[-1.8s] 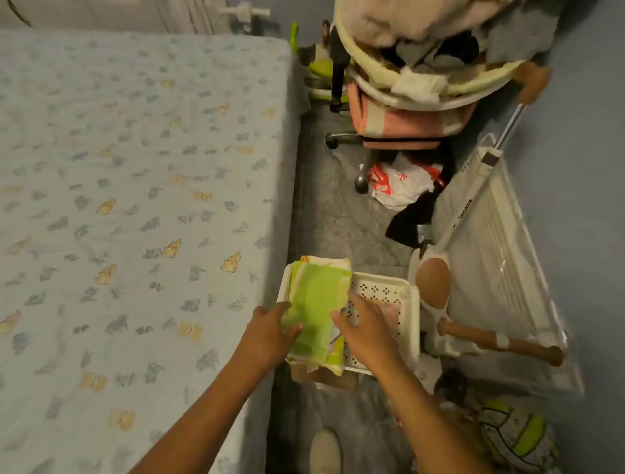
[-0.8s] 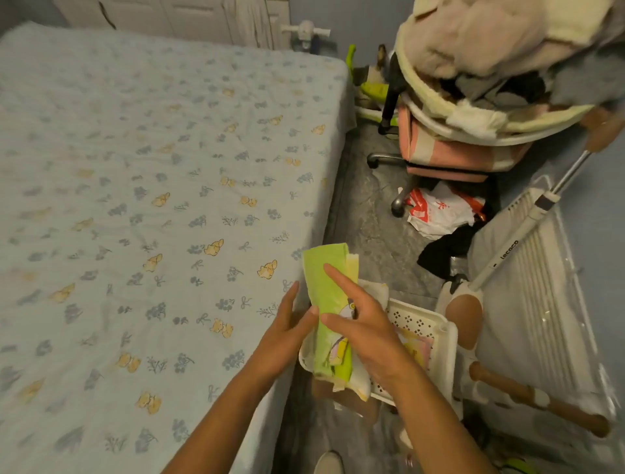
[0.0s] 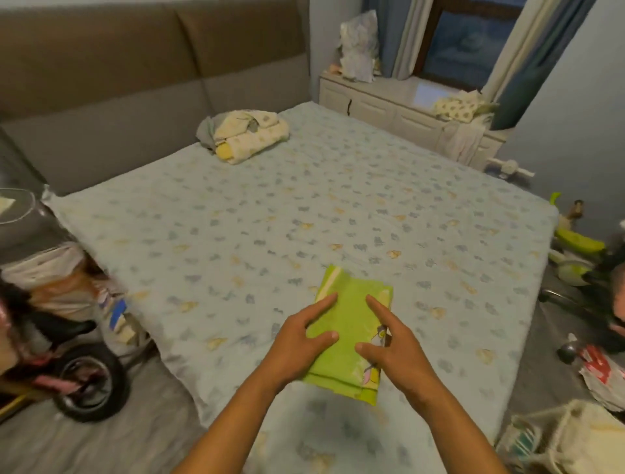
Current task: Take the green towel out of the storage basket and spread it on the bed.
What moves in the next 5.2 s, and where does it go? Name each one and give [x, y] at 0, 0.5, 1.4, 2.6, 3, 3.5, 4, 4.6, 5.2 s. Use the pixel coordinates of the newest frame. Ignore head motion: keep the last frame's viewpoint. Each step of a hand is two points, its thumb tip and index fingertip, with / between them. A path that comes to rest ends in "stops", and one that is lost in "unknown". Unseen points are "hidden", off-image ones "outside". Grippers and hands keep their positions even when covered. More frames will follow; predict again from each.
green towel: [349, 334] [257, 288] [283, 287] [279, 294] [279, 297] [293, 292] [300, 289] [300, 281] [282, 293]
left hand: [339, 332]/[337, 294] [236, 279]/[240, 248] [268, 262]/[284, 265] [273, 249]/[274, 252] [271, 250]/[273, 252] [289, 222]/[287, 240] [291, 238]/[287, 234] [275, 252]/[276, 249] [229, 290]/[229, 292]
right hand: [357, 345]/[366, 297] [254, 289]/[273, 255] [252, 281]/[278, 281] [295, 285]/[293, 275] [288, 284]/[288, 278] [315, 253]/[314, 257] [315, 251]/[322, 249] [296, 263]/[312, 242] [255, 304]/[255, 307]

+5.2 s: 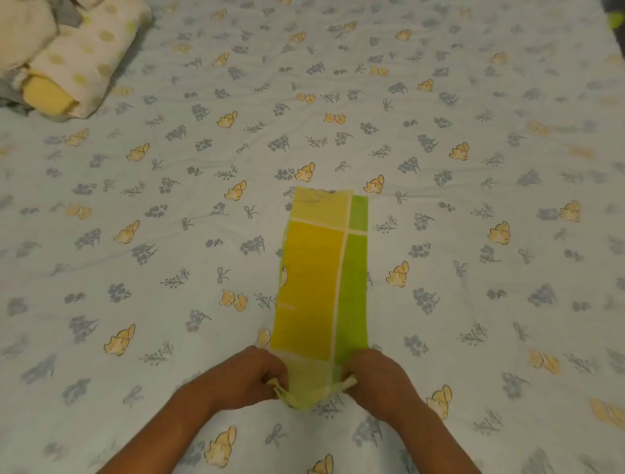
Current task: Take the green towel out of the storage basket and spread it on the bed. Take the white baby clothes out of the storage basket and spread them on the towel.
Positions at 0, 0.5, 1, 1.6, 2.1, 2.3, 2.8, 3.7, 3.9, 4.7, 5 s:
green towel: [321, 291] [321, 295] [324, 305] [343, 219] stops
left hand: [283, 392]/[285, 394] [267, 424]/[271, 423] [276, 429]/[276, 412] unknown
right hand: [343, 380]/[343, 380] [357, 440]/[345, 436] [347, 472]/[356, 431] unknown

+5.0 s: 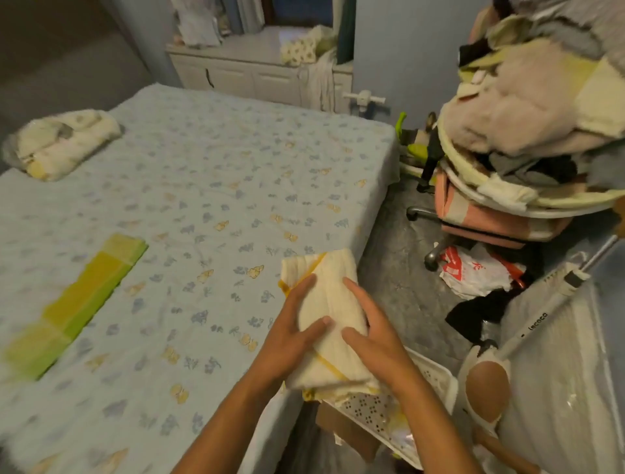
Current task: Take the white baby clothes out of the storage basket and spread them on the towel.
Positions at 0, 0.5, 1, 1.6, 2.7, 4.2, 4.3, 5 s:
white baby bodysuit with yellow trim: [326, 323] outside outside outside [63, 261] [63, 232] [66, 233] [53, 241]
left hand: [329, 314]/[314, 274] outside outside outside [72, 270]/[78, 275] [105, 237]/[108, 225] [101, 232]/[101, 221] [78, 278]/[93, 261]
right hand: [344, 330]/[343, 279] outside outside outside [109, 279]/[131, 266] [135, 247]/[150, 234] [143, 253]/[160, 240] [93, 260]/[105, 264]

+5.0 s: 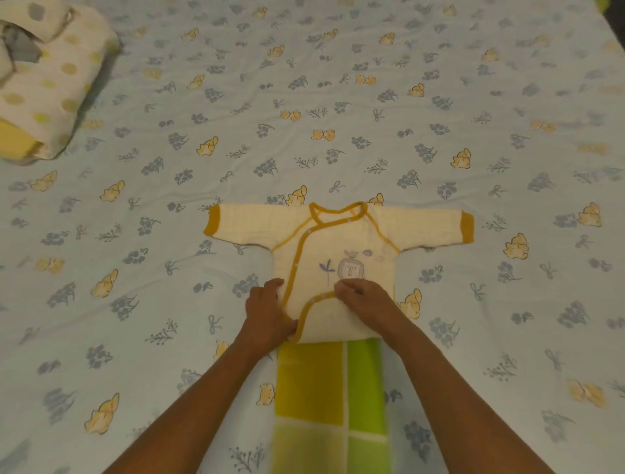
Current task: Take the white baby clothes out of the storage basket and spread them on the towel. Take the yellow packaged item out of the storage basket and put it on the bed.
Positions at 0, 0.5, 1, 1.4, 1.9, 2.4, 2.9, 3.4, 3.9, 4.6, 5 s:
white baby bodysuit with yellow trim: [334, 274] [334, 289] [336, 292] [335, 292] [333, 293] [313, 272] stops
left hand: [307, 324]/[284, 284] [300, 311]/[300, 295] [330, 347]/[342, 304] [272, 277]/[268, 299] [269, 274]/[258, 257] [284, 219]/[271, 215] unknown
right hand: [336, 283]/[337, 281] [349, 324]/[352, 331] [407, 293]/[409, 296] [446, 284]/[446, 289] [416, 284]/[424, 259] [471, 208]/[482, 196] unknown

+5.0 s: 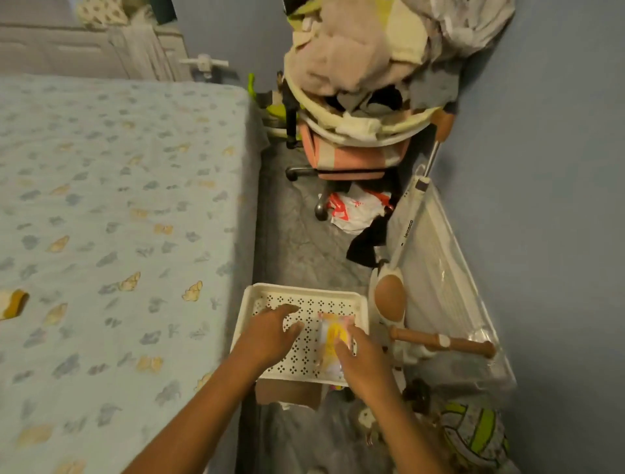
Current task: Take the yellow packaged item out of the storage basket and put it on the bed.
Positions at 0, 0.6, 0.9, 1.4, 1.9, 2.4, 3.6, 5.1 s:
small packet with yellow label: [334, 344] [329, 334] [296, 310] outside outside outside outside outside
left hand: [303, 321]/[299, 305] [329, 350]/[326, 315] [301, 324]/[289, 286] outside outside outside outside outside
right hand: [337, 337]/[341, 327] [327, 348]/[331, 314] [305, 327]/[302, 288] outside outside outside outside outside

